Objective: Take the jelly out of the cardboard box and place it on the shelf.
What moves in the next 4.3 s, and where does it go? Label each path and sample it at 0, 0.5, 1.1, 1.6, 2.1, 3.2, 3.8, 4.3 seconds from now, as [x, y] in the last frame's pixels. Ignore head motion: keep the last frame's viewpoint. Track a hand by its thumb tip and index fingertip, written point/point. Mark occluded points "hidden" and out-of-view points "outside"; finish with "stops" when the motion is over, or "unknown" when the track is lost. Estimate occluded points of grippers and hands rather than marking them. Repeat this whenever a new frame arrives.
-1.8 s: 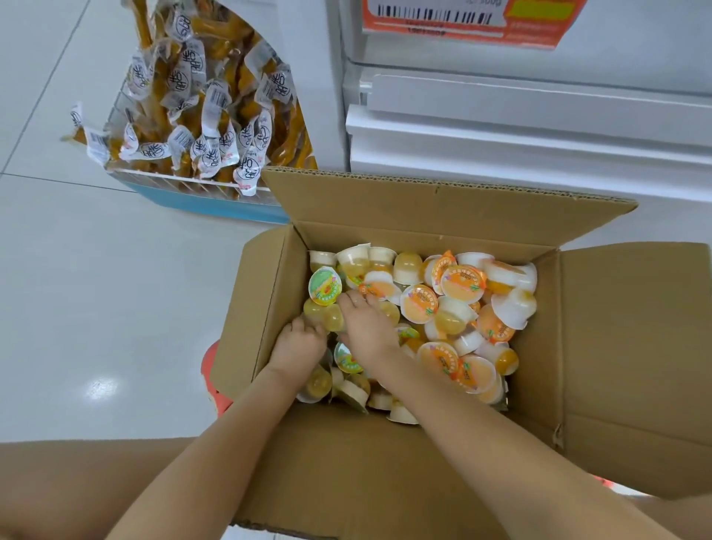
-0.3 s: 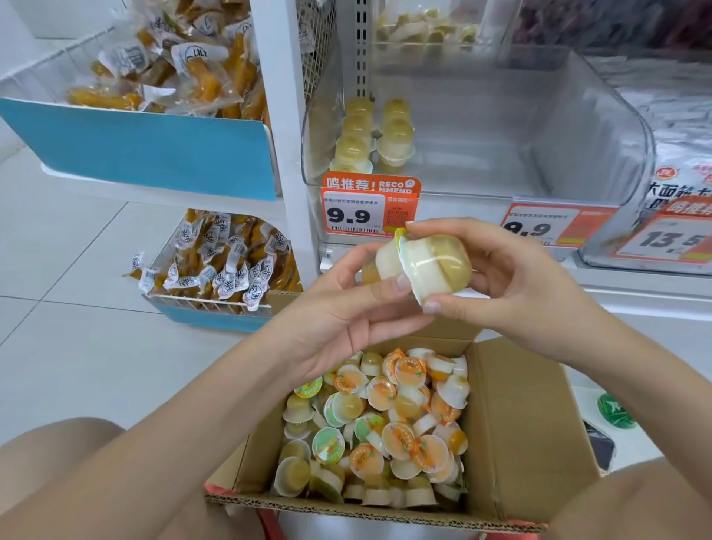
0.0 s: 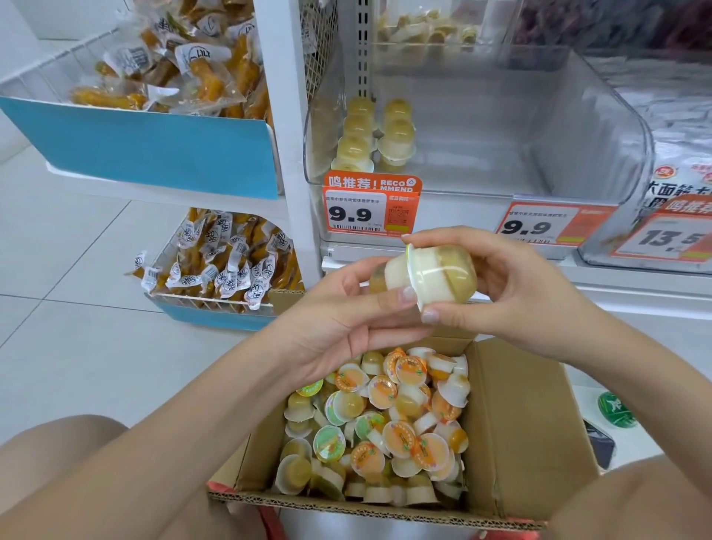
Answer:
yellow jelly cup with green lid: [442, 275] [443, 271] [400, 158] [392, 160] [393, 152] stops
yellow jelly cup with green lid: hidden hidden hidden hidden hidden hidden [385, 346] [418, 276]
yellow jelly cup with green lid: [309, 385] [309, 385] [309, 385] [309, 385] [309, 385] [313, 377] [335, 334] [389, 301]
left hand: [418, 302]/[434, 270] [417, 276]/[427, 278] [349, 229]/[357, 223] [352, 235]/[363, 223] [345, 312]/[347, 306] [314, 390]/[306, 360] [341, 358]/[339, 314] [423, 340]/[399, 275]
right hand: [421, 307]/[403, 241] [411, 311]/[405, 241] [388, 178]/[392, 157] [383, 185]/[393, 145] [445, 206]/[455, 192] [340, 429]/[336, 422] [385, 324]/[375, 332] [410, 302]/[423, 248]

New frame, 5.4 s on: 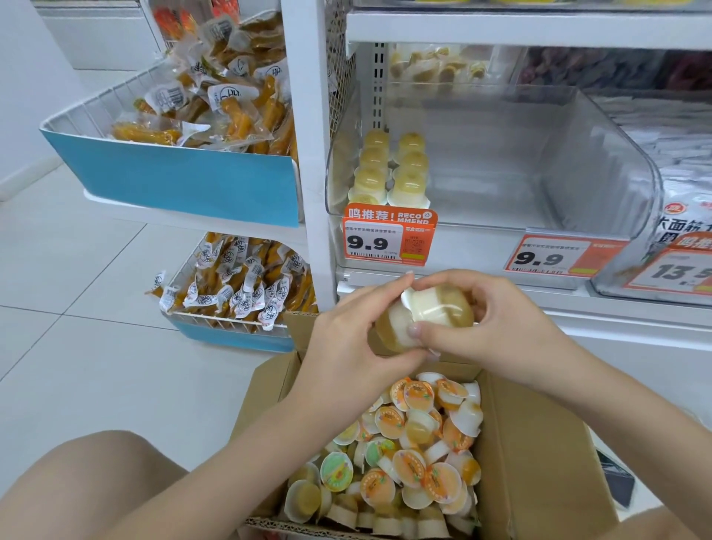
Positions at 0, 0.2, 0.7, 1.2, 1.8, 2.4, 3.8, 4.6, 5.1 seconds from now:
yellow jelly cup with green lid: [441, 311] [434, 305] [494, 167] [408, 194] [407, 211] [409, 202] stops
yellow jelly cup with green lid: [396, 327] [395, 324] [443, 177] hidden hidden hidden hidden hidden hidden
yellow jelly cup with green lid: hidden hidden hidden hidden hidden hidden hidden [399, 422] [487, 301]
yellow jelly cup with green lid: hidden hidden hidden hidden hidden hidden hidden [361, 430] [397, 307]
left hand: [446, 356]/[418, 265] [445, 356]/[417, 266] [383, 295]/[371, 239] [382, 281]/[385, 246] [390, 279]/[392, 245] [336, 428]/[347, 414] [315, 445]/[320, 415] [375, 447]/[354, 437] [424, 347]/[408, 279]
right hand: [401, 328]/[402, 288] [398, 321]/[397, 282] [442, 207]/[456, 152] [408, 221]/[381, 193] [407, 213]/[392, 221] [437, 436]/[419, 410] [375, 441]/[386, 419] [396, 414]/[391, 414] [493, 268]/[474, 271]

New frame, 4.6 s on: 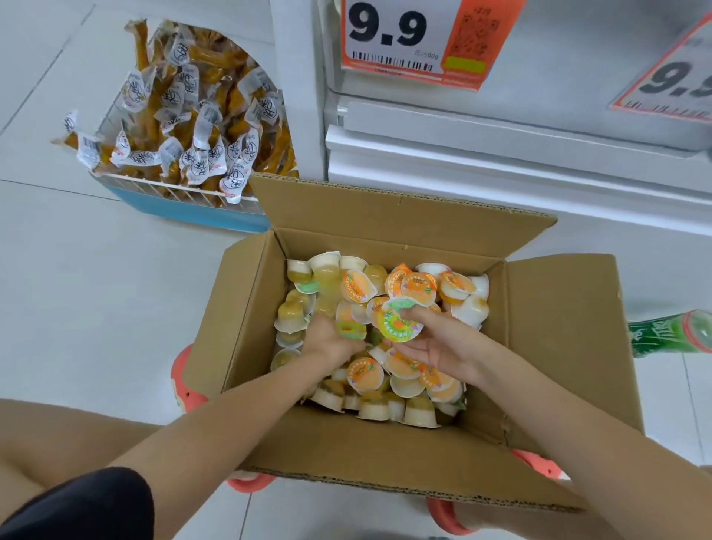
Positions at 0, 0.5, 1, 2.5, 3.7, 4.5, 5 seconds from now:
yellow jelly cup with green lid: [399, 320] [663, 120] [644, 29] outside outside stops
yellow jelly cup with green lid: [350, 323] [460, 132] [552, 46] outside outside stops
left hand: [366, 340]/[343, 329] [515, 218]/[492, 68] unknown
right hand: [396, 310]/[388, 309] outside/[687, 28] [649, 90]/outside outside outside [338, 359]/[324, 338] [335, 357]/[325, 336]

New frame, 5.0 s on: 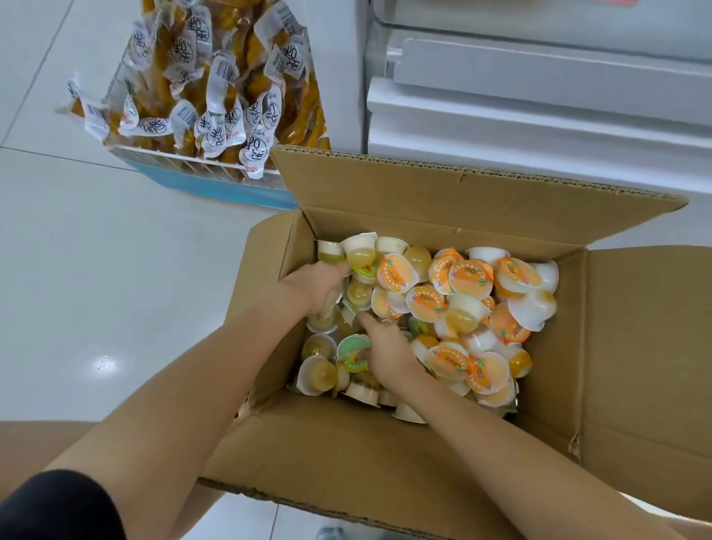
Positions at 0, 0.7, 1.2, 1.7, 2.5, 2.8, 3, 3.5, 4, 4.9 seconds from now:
yellow jelly cup with green lid: [354, 353] hidden hidden hidden hidden outside outside outside outside hidden
left hand: [325, 305]/[340, 279] outside/[666, 269] unknown
right hand: [369, 348]/[359, 324] outside unknown

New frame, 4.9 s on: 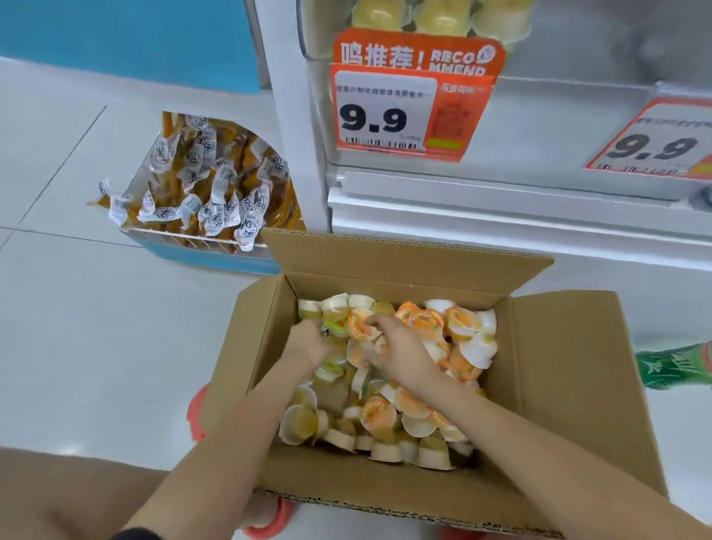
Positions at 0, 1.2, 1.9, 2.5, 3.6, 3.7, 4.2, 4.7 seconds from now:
yellow jelly cup with green lid: hidden [358, 305] [411, 275] [528, 229] [515, 34] [508, 44] [506, 39] [508, 33]
yellow jelly cup with green lid: hidden [317, 326] [362, 273] [430, 243] hidden hidden hidden hidden
left hand: [340, 345]/[334, 341] [331, 340]/[309, 323] [374, 301]/[362, 254] [495, 249]/[498, 197] [428, 152]/[415, 133] [429, 158]/[417, 135] [435, 188]/[422, 151] [341, 346]/[336, 328]
right hand: [363, 354]/[365, 321] [350, 303]/[370, 302] [406, 298]/[409, 242] [499, 305]/[461, 164] [488, 84]/[519, 47] [480, 87]/[511, 58] [482, 81]/[507, 3] [400, 336]/[388, 308]

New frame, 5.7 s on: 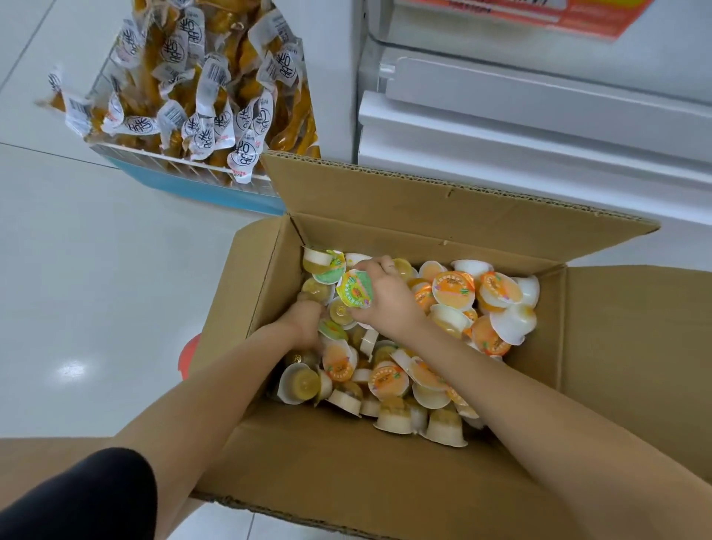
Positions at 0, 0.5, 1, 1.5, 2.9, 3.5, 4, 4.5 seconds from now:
yellow jelly cup with green lid: [356, 288] [436, 287] outside outside outside outside stops
yellow jelly cup with green lid: hidden [369, 277] [491, 267] [484, 249] [636, 14] [647, 11] stops
orange jelly cup with orange lid: hidden hidden hidden hidden hidden [522, 312] [452, 285] [466, 276]
orange jelly cup with white rim: hidden hidden hidden hidden [382, 331] [382, 331] [380, 310] [371, 306]
left hand: [330, 353]/[327, 323] [374, 315]/[384, 272] outside/[594, 266] unknown
right hand: [348, 309]/[355, 263] [418, 326]/[423, 260] [643, 452]/[687, 211] [626, 449]/[603, 136] outside [506, 326]/[483, 278] [450, 296]/[439, 252] [451, 299]/[460, 256]

